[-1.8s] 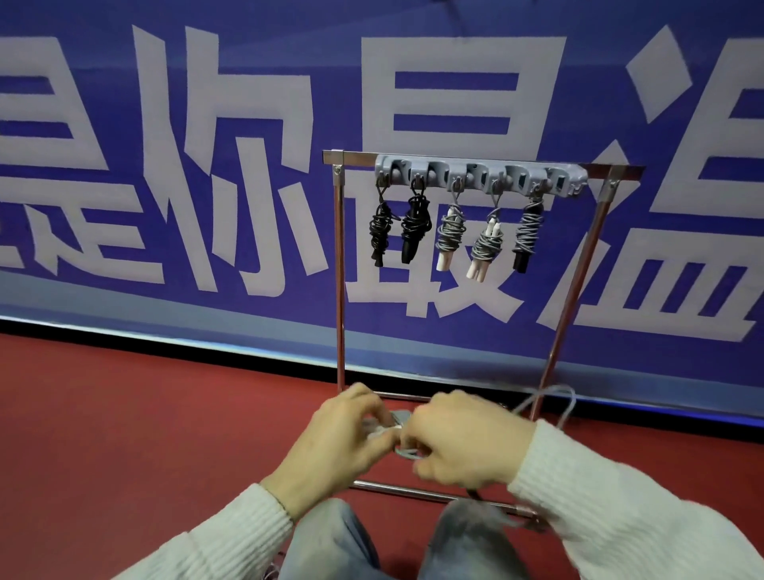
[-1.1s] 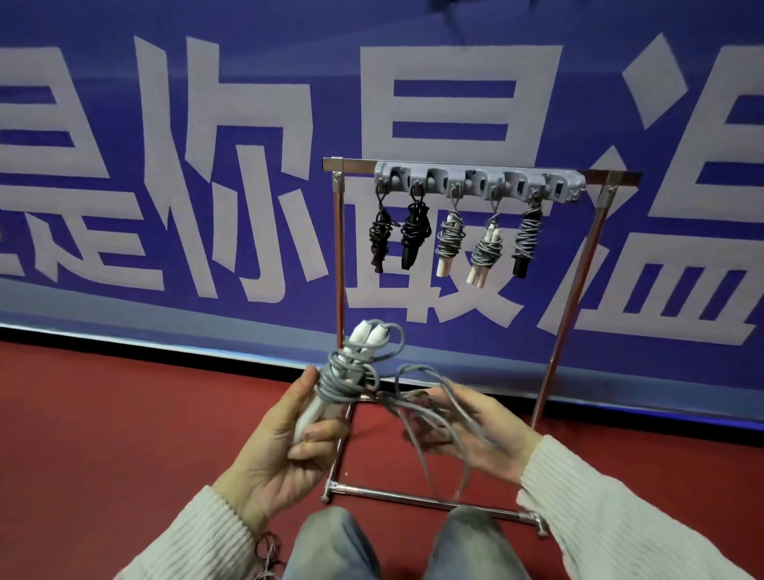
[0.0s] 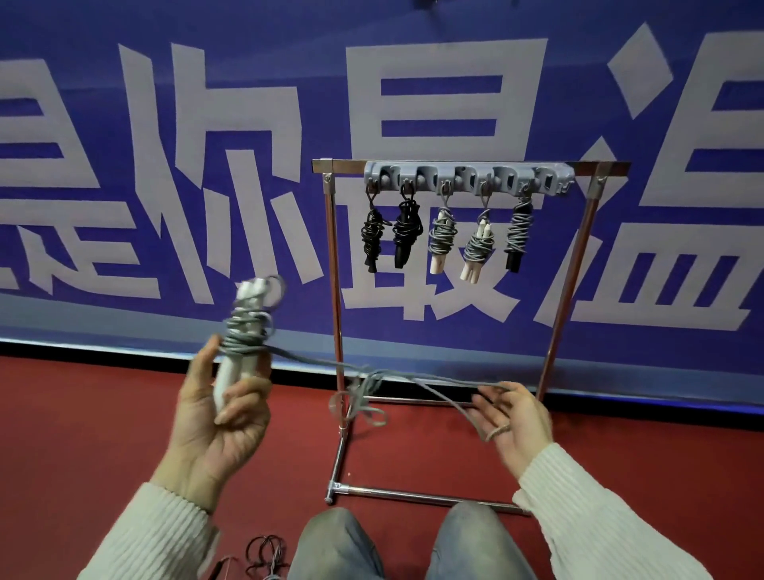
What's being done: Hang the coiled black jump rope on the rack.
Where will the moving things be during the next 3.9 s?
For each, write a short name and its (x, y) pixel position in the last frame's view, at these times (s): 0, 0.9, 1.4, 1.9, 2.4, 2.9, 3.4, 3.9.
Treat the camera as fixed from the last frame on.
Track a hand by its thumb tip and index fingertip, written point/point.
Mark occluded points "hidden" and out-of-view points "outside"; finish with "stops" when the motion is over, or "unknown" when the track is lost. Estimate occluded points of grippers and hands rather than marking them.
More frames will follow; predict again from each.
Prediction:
white-handled jump rope with gray cord: (245, 335) (326, 316) (255, 275) (283, 293) (370, 318) (399, 444) (374, 421) (350, 372)
left hand: (223, 337)/(259, 337) (313, 312)/(340, 322) (232, 273)/(260, 280) (267, 292)/(289, 301) (360, 311)/(373, 318) (388, 407)/(378, 424) (357, 404)/(354, 403) (323, 353)/(337, 366)
right hand: (497, 402)/(495, 389) (339, 430)/(338, 420) (412, 393)/(402, 375) (468, 451)/(464, 459) (367, 391)/(362, 373) (389, 395)/(391, 388) (379, 431)/(381, 441) (392, 448)/(380, 446)

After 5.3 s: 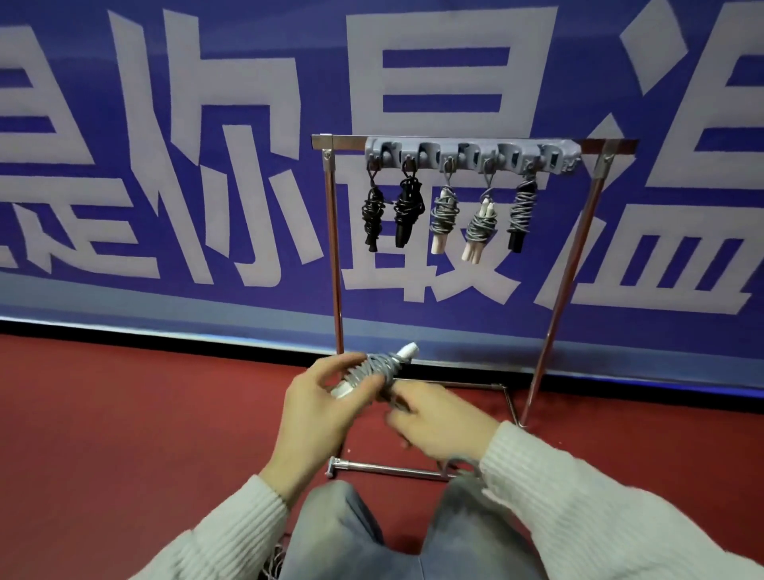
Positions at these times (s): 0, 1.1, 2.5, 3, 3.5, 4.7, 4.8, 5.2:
white-handled jump rope with gray cord: (375, 371) (382, 410) (387, 423) (387, 422) (393, 428) (489, 276) (510, 254) (574, 201)
left hand: (375, 373)/(366, 356) (379, 412)/(384, 399) (385, 392)/(394, 377) (388, 382)/(403, 381) (393, 393)/(399, 374) (492, 229)/(496, 243) (512, 212)/(516, 225) (570, 166)/(574, 178)
right hand: (386, 415)/(386, 413) (396, 401)/(403, 408) (400, 384)/(402, 367) (393, 395)/(387, 368) (401, 403)/(402, 390) (500, 230)/(494, 228) (528, 219)/(517, 214) (584, 170)/(577, 171)

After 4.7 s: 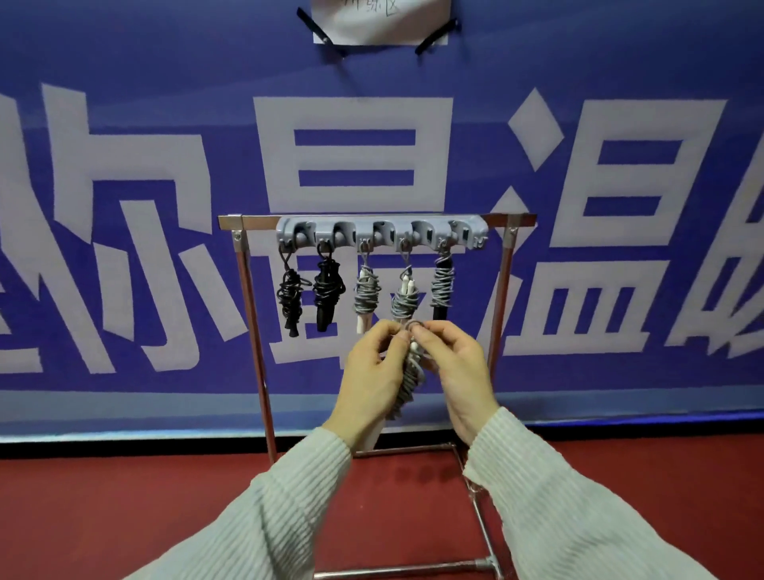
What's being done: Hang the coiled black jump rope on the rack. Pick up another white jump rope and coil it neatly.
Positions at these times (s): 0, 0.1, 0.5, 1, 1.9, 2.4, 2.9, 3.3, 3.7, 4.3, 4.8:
white-handled jump rope with gray cord: (409, 373) (428, 347) (484, 284) (485, 271) (477, 281) stops
left hand: (404, 331)/(410, 346) (424, 309)/(428, 324) (477, 250)/(482, 262) (478, 235)/(483, 246) (484, 255)/(469, 251) (463, 274)/(471, 283) (414, 307)/(428, 319) (279, 386)/(289, 403) (132, 520)/(146, 530) outside outside
right hand: (413, 328)/(408, 325) (441, 313)/(429, 308) (491, 252)/(485, 253) (495, 236)/(490, 238) (506, 267)/(510, 255) (494, 284)/(488, 283) (435, 317)/(428, 320) (298, 394)/(294, 398) (167, 525)/(163, 530) outside outside

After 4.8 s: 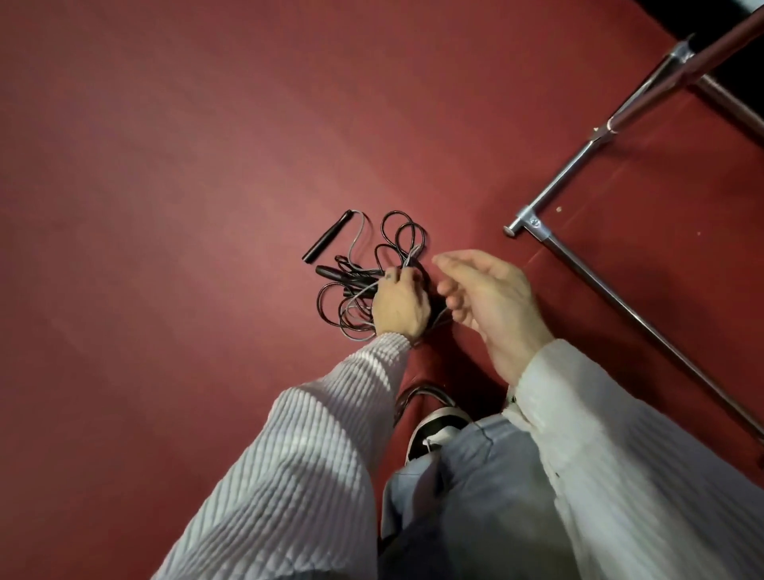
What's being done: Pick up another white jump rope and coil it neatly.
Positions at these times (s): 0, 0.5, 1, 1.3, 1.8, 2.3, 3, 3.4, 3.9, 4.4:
tangled black-handled jump ropes: (364, 287) (361, 284) (363, 299) (367, 304) (340, 284) hidden hidden hidden hidden hidden
left hand: (421, 291)/(412, 284) (343, 272)/(322, 247) (345, 287)/(351, 277) (347, 311)/(338, 296) (339, 272)/(352, 271) unknown
right hand: (438, 264)/(431, 263) (391, 266)/(385, 270) (412, 261)/(405, 267) (413, 265)/(406, 271) (429, 266)/(418, 268) unknown

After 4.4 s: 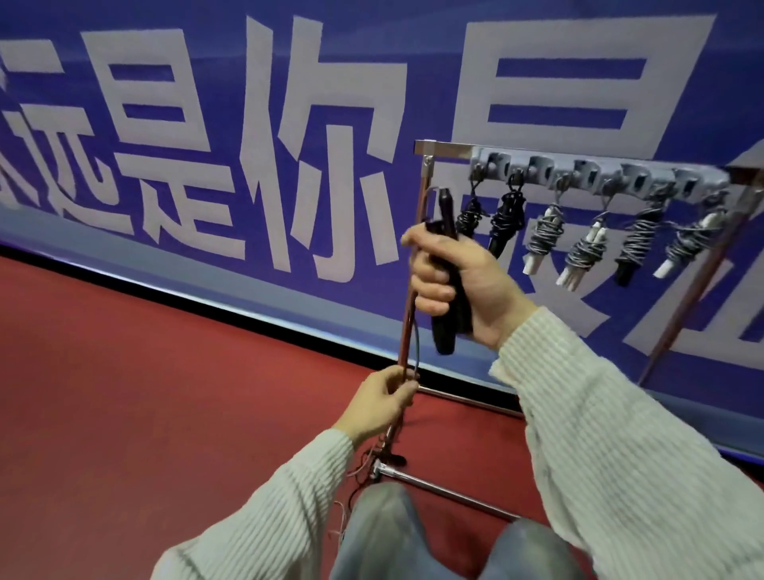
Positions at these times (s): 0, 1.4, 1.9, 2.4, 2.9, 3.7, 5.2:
tangled black-handled jump ropes: (446, 277) (511, 359) (478, 389) (429, 351) (547, 358) (442, 371) (387, 331)
left hand: (413, 392)/(415, 382) (321, 400)/(320, 415) (172, 312)/(196, 325) (390, 388)/(387, 341) (234, 365)/(240, 352) (410, 387)/(417, 362) (371, 458)/(370, 432)
right hand: (414, 234)/(405, 243) (484, 327)/(485, 339) (438, 361)/(440, 369) (383, 325)/(378, 324) (515, 336)/(518, 335) (427, 350)/(394, 340) (374, 273)/(368, 298)

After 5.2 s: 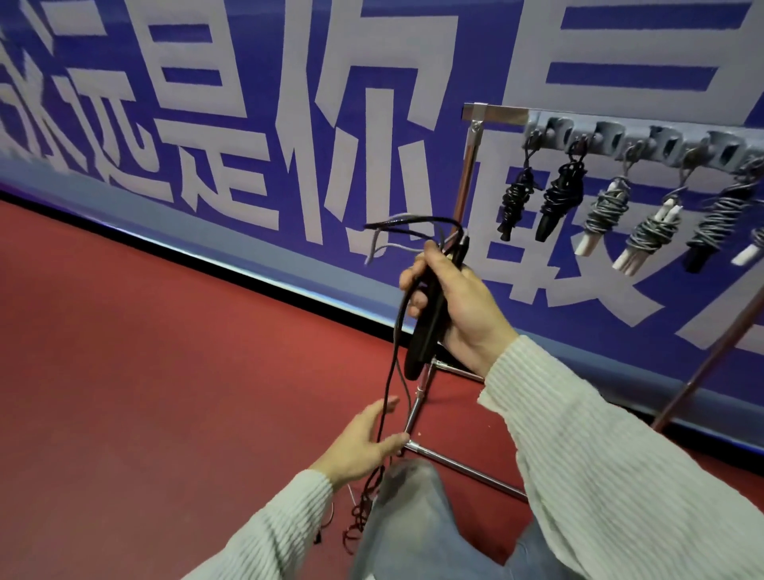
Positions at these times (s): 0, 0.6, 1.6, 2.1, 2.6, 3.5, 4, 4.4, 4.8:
tangled black-handled jump ropes: (433, 309) (426, 380) (433, 357) (449, 348) (474, 318) (426, 388) (422, 372) (562, 317) (448, 327)
left hand: (405, 436)/(403, 410) (385, 300)/(391, 319) (385, 353)/(390, 359) (307, 362)/(317, 366) (243, 412)/(241, 379) (375, 358)/(380, 366) (377, 375)/(385, 378) (176, 464)/(174, 476) (304, 423)/(308, 384)
right hand: (422, 245)/(415, 272) (384, 368)/(383, 361) (407, 315)/(398, 324) (425, 303)/(425, 316) (472, 275)/(471, 277) (376, 361)/(385, 375) (389, 325)/(385, 331) (561, 277)/(558, 275) (444, 274)/(437, 278)

